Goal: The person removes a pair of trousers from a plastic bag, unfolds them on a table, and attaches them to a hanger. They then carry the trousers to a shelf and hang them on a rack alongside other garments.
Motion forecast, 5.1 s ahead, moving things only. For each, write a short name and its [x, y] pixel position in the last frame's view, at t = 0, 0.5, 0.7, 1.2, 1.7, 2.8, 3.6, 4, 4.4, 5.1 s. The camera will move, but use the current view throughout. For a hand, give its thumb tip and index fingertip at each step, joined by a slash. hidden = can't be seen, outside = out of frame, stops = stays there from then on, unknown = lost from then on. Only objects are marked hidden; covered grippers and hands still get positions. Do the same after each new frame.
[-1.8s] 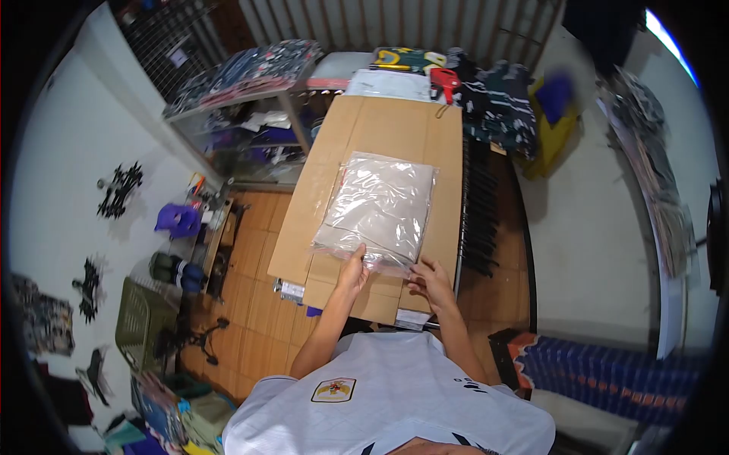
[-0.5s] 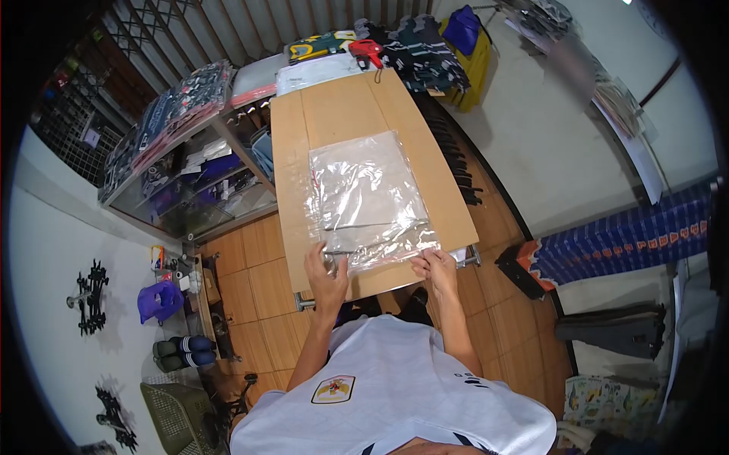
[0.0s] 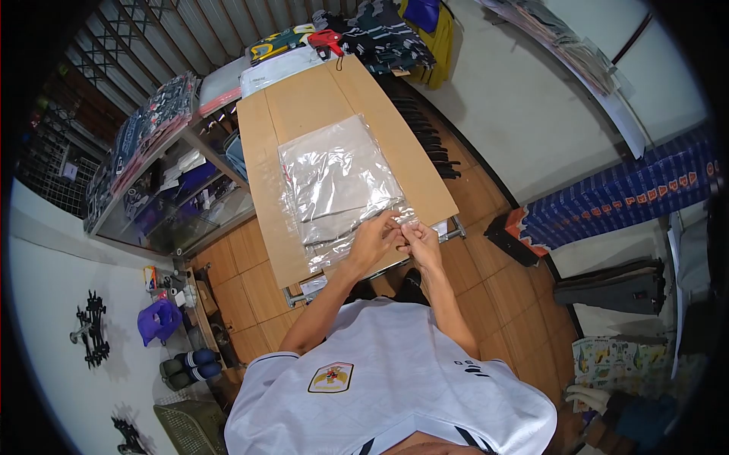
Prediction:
left hand: [398, 232]/[398, 215] [393, 224]/[392, 214] [395, 227]/[395, 217] [398, 227]/[397, 223] [397, 221]/[394, 221] [378, 225]/[375, 217] [336, 227]/[330, 220] [335, 254]/[330, 247] [311, 235]/[301, 226] [307, 227]/[301, 211]
right hand: [403, 225]/[400, 226] [402, 225]/[400, 230] [407, 222]/[401, 228] [407, 223]/[402, 227] [405, 223]/[401, 231] [393, 233]/[393, 239] [373, 242]/[376, 247] [364, 245]/[368, 253] [359, 250]/[362, 256] [361, 249]/[362, 244]

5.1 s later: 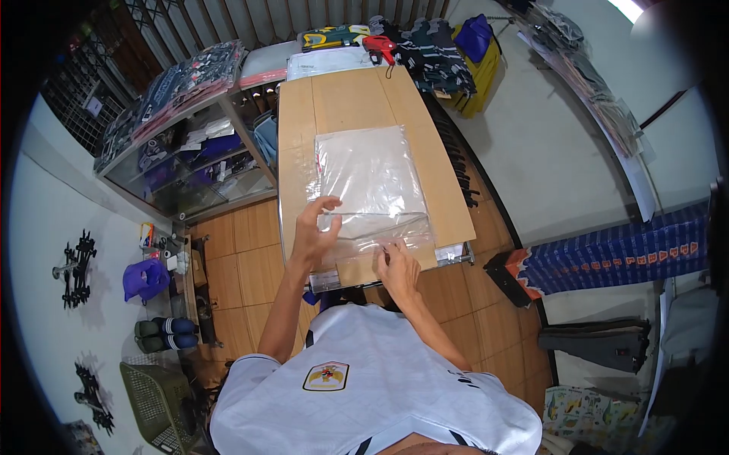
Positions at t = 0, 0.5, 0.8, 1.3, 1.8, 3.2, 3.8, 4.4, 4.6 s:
beige trousers: [370, 182] [370, 181] [374, 186] [377, 207] [377, 211] [387, 199] stops
clear plastic bag: [371, 192] [372, 190] [373, 190] [375, 196] [373, 192] [210, 198] [151, 306] [137, 256] [140, 226]
left hand: [339, 219]/[337, 202] [341, 157]/[325, 138] [345, 152]/[323, 137] [338, 150]/[323, 135] [321, 128]/[318, 131] [99, 202]/[106, 194] [102, 299]/[105, 297] [103, 236]/[105, 237] [108, 199]/[111, 200]
right hand: [383, 252]/[384, 247] [368, 238]/[366, 230] [373, 241]/[371, 234] [376, 271]/[374, 266] [370, 263]/[384, 237] [354, 225]/[352, 210] [191, 263]/[193, 267] [170, 199]/[172, 199] [178, 191]/[181, 195]

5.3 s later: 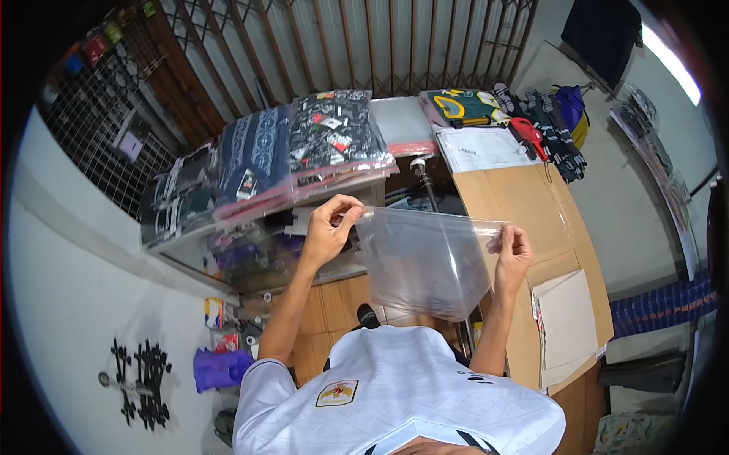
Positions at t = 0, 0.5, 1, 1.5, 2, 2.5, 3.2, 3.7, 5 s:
clear plastic bag: [426, 259] [452, 160] [431, 109] [402, 111] [401, 113] [400, 110] [401, 108] [398, 114] [402, 127]
left hand: [359, 210]/[360, 209] [398, 107]/[401, 114] [396, 64]/[397, 69] [374, 80]/[374, 83] [375, 88]/[367, 82] [392, 159]/[395, 142] [396, 158]/[402, 148] [394, 167]/[393, 159] [350, 225]/[358, 226]
right hand: [509, 228]/[501, 230] [516, 138]/[514, 141] [474, 78]/[474, 81] [409, 118]/[413, 108] [408, 129]/[411, 120] [416, 119]/[418, 115] [422, 125]/[425, 120] [416, 133]/[420, 123] [414, 284]/[415, 283]

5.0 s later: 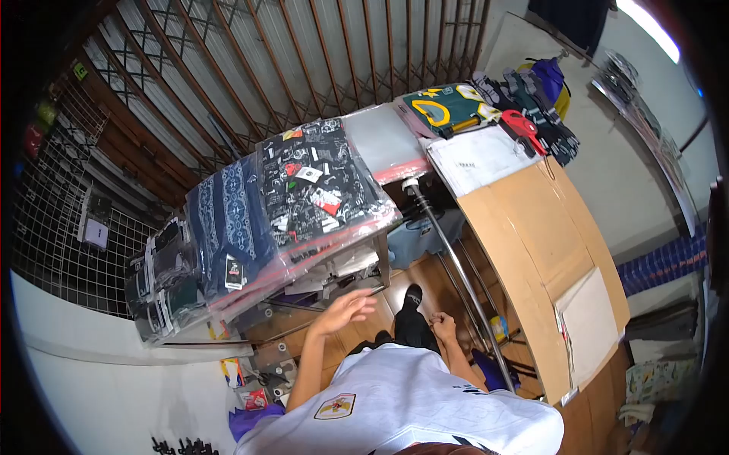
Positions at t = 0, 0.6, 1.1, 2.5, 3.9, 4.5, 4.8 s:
beige trousers: [588, 326] [588, 326] [588, 326] [584, 323] [570, 299] [570, 294] [579, 295]
left hand: [364, 300]/[371, 292] [453, 382]/[450, 358] outside/[542, 443] [608, 370]/[598, 358] [585, 310]/[573, 302] [576, 294]/[567, 289] [598, 312]/[596, 308]
right hand: [434, 317]/[434, 315] [474, 400]/[475, 395] outside [630, 349]/[629, 341] [599, 341]/[604, 324] [598, 336]/[600, 320] [600, 331]/[602, 316]

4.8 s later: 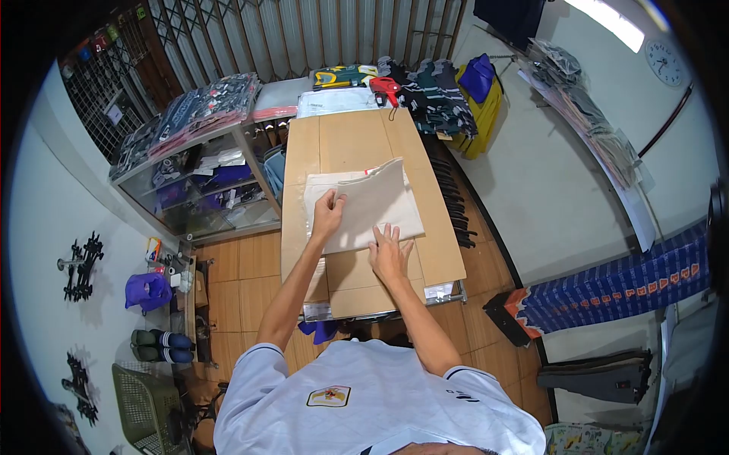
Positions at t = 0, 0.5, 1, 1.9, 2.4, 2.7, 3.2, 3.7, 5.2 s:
beige trousers: [364, 206] [370, 231] [366, 243] [363, 237] stops
left hand: [344, 197]/[346, 196] [345, 284]/[348, 281] [363, 285]/[355, 265] [296, 387]/[295, 379] [212, 439]/[209, 433] [195, 447]/[194, 443] [143, 441]/[143, 438] [100, 435]/[100, 433] [85, 424]/[85, 423]
right hand: [373, 245]/[378, 228] [465, 275]/[463, 270] [389, 282]/[396, 262] [315, 336]/[309, 323] [202, 414]/[201, 411] [191, 416]/[190, 414] [135, 405]/[135, 405] [99, 398]/[102, 398] [79, 387]/[81, 388]

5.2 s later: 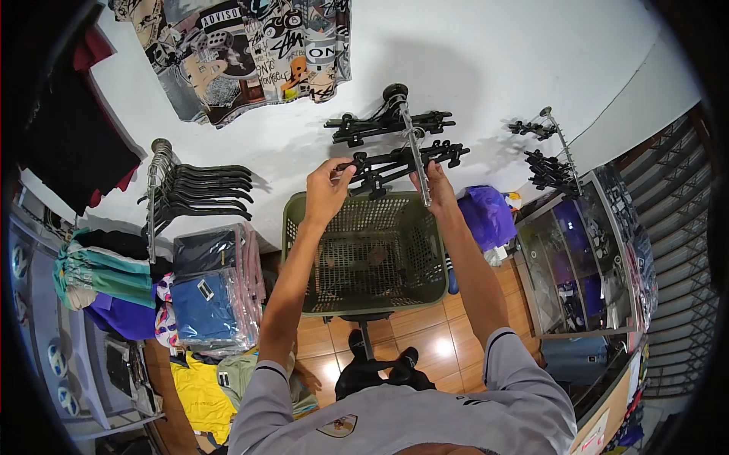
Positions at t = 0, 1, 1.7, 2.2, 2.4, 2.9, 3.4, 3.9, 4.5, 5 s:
beige trousers: [593, 438] [593, 438] [593, 438] [593, 438] [593, 438] [593, 438] [593, 438] [593, 438] [593, 438] [581, 453]
black clip hanger: [408, 167] [478, 379] outside outside outside outside [605, 439] [609, 428] stops
left hand: [354, 169]/[349, 162] [449, 382]/[448, 374] outside outside outside [585, 453]/[584, 448] [607, 430]/[609, 422] [607, 419]/[612, 406] stops
right hand: [432, 161]/[430, 165] [486, 377]/[481, 375] outside outside outside outside outside [605, 446]/[604, 447] [615, 437]/[618, 436] [610, 418]/[615, 414]

